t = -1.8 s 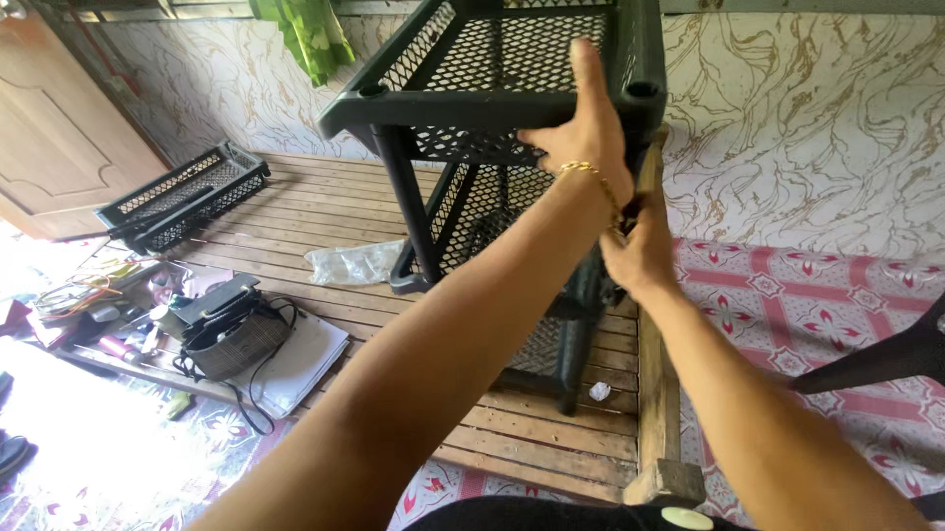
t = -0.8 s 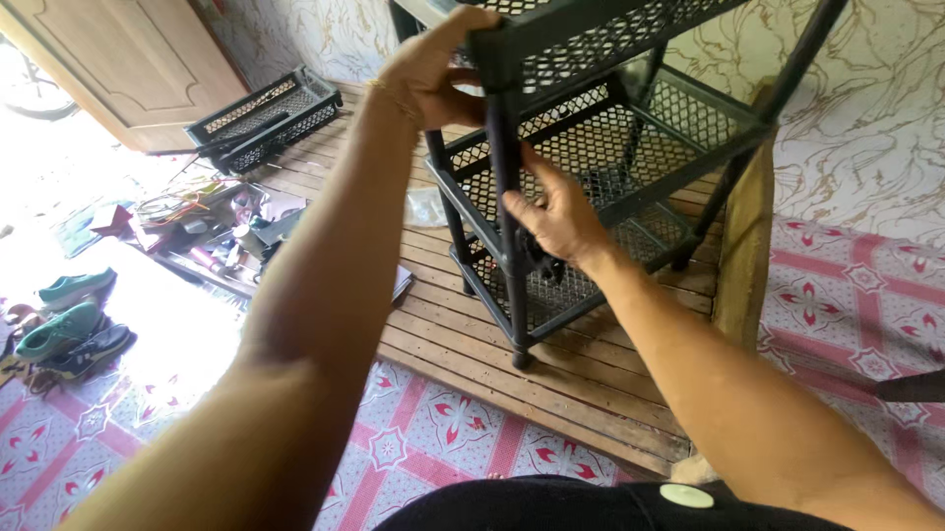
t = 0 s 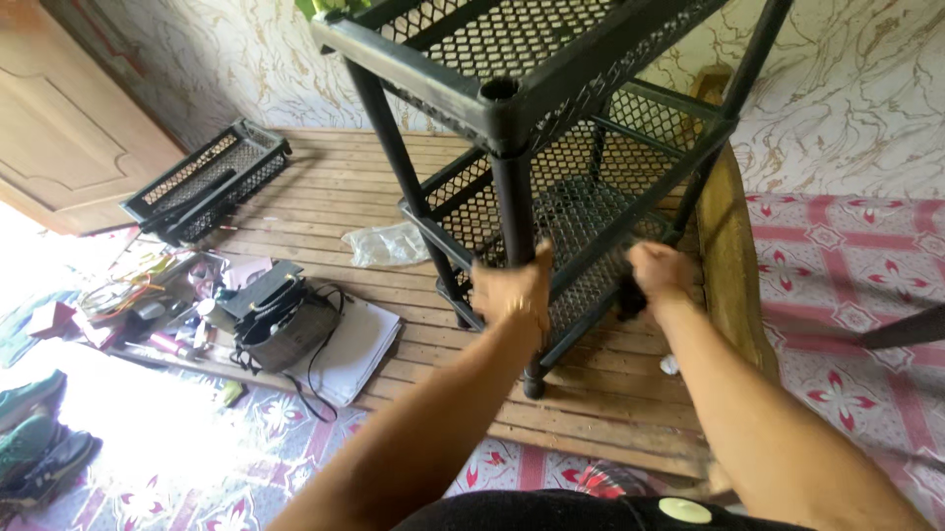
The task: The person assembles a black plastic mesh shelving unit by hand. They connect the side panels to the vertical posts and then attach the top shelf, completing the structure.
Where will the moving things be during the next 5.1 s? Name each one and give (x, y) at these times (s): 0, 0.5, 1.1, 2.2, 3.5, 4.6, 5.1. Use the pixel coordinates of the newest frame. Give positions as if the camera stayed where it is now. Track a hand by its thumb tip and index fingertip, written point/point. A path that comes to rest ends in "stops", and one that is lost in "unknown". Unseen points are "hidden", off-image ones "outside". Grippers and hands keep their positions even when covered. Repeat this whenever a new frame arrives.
black plastic mesh shelving unit: (554, 170) (586, 165) (587, 159) (560, 152) (530, 179) (517, 153) (525, 147)
small black cloth: (631, 295) (644, 260) (638, 245) (539, 268) hidden (743, 139) (755, 109)
left hand: (550, 250)/(483, 269) (548, 286)/(508, 287) (548, 275)/(498, 280) (431, 249)/(414, 255) (429, 218)/(395, 226) (760, 65)/(713, 43) (744, 65)/(696, 64)
right hand: (624, 242)/(628, 242) (627, 207)/(634, 236) (628, 210)/(632, 224) (555, 235)/(557, 245) (760, 232)/(769, 249) outside/(734, 63) outside/(712, 18)

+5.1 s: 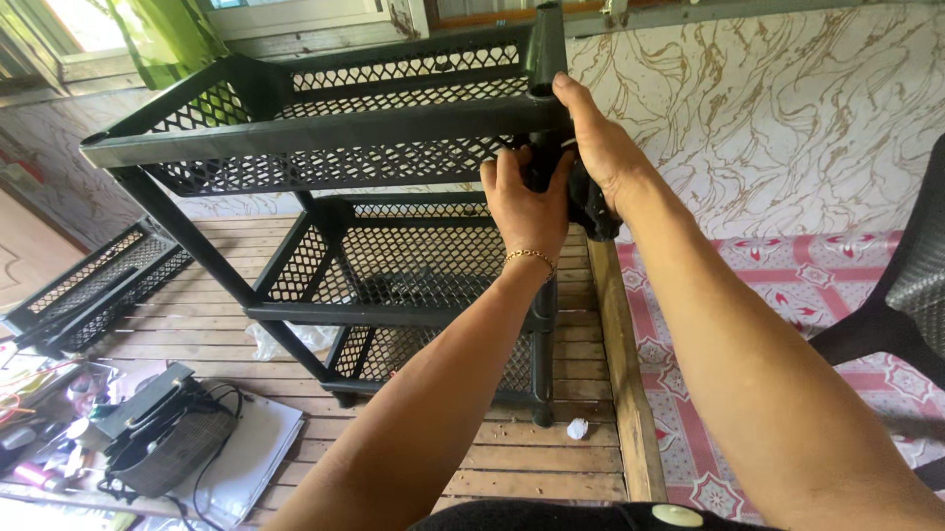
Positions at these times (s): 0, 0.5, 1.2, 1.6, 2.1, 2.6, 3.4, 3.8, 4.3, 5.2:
black plastic mesh shelving unit: (391, 236) (399, 234) (401, 231) (401, 233) (408, 224) (402, 225) (400, 236) (418, 244) (406, 235) (436, 233)
small black cloth: (583, 195) (563, 195) (568, 192) (565, 193) (585, 230) (585, 253) (586, 268) (564, 289) (573, 279) (572, 239)
left hand: (568, 159)/(532, 158) (539, 191)/(524, 147) (553, 199)/(534, 156) (553, 193)/(527, 160) (548, 182)/(539, 134) (556, 183)/(551, 111) (463, 199)/(385, 209) (427, 106)/(343, 157) (422, 98)/(335, 151) (311, 103)/(325, 108)
right hand: (564, 80)/(541, 120) (557, 80)/(561, 146) (559, 95)/(538, 123) (560, 100)/(540, 123) (547, 144)/(575, 90) (544, 169)/(584, 95) (537, 222)/(556, 193) (540, 205)/(556, 201) (537, 204)/(552, 202) (440, 224)/(453, 220)

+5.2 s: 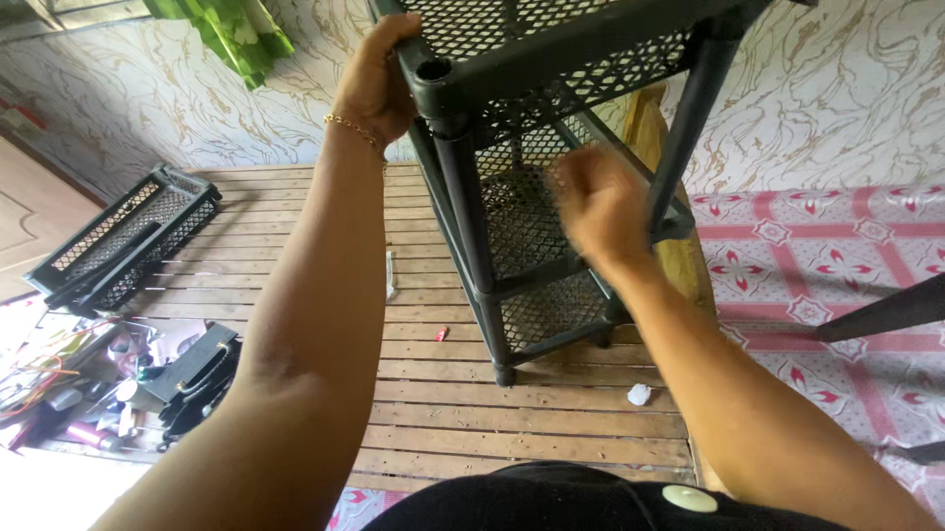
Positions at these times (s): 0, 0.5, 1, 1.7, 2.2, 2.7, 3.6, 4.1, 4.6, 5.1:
black plastic mesh shelving unit: (546, 170) (562, 166) (612, 148) (633, 131) (631, 137) (628, 141) (607, 140) stops
small black cloth: (707, 169) (713, 140) (769, 146) (759, 138) (750, 144) (746, 144) (712, 222) (699, 193) (704, 202) (712, 206)
left hand: (416, 19)/(427, 26) (554, 30)/(504, 49) (601, 69)/outside (610, 95)/outside (637, 111)/outside (617, 114)/(632, 2) (729, 75)/outside (734, 63)/outside (724, 73)/outside (726, 82)/outside
right hand: (562, 158)/(573, 152) (670, 60)/outside (700, 84)/outside (697, 72)/outside (692, 75)/outside (690, 78)/outside (663, 159)/(716, 84) (669, 126)/(697, 71) (668, 129)/(703, 70) (677, 142)/(698, 106)

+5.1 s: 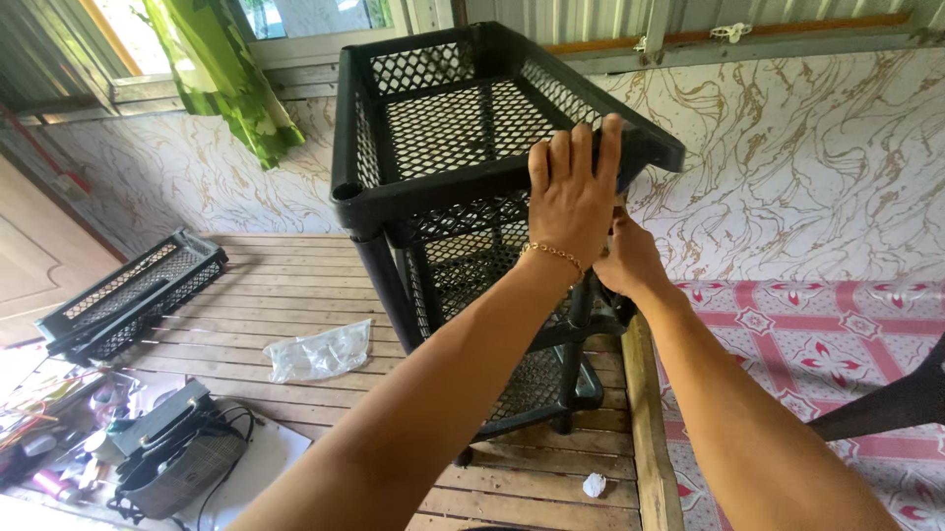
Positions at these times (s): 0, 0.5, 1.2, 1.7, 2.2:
black plastic mesh shelving unit: (487, 243) (511, 241) (522, 252) (522, 261) (497, 274)
small black cloth: (619, 305) (637, 304) (610, 344) hidden hidden
left hand: (596, 201)/(609, 119) (632, 210)/(623, 145) (623, 215)/(639, 138) (616, 245)/(624, 151) (548, 264)/(562, 200)
right hand: (583, 245)/(603, 214) (588, 256)/(612, 229) (592, 264)/(620, 243) (586, 334)/(627, 303) (590, 294)/(623, 288)

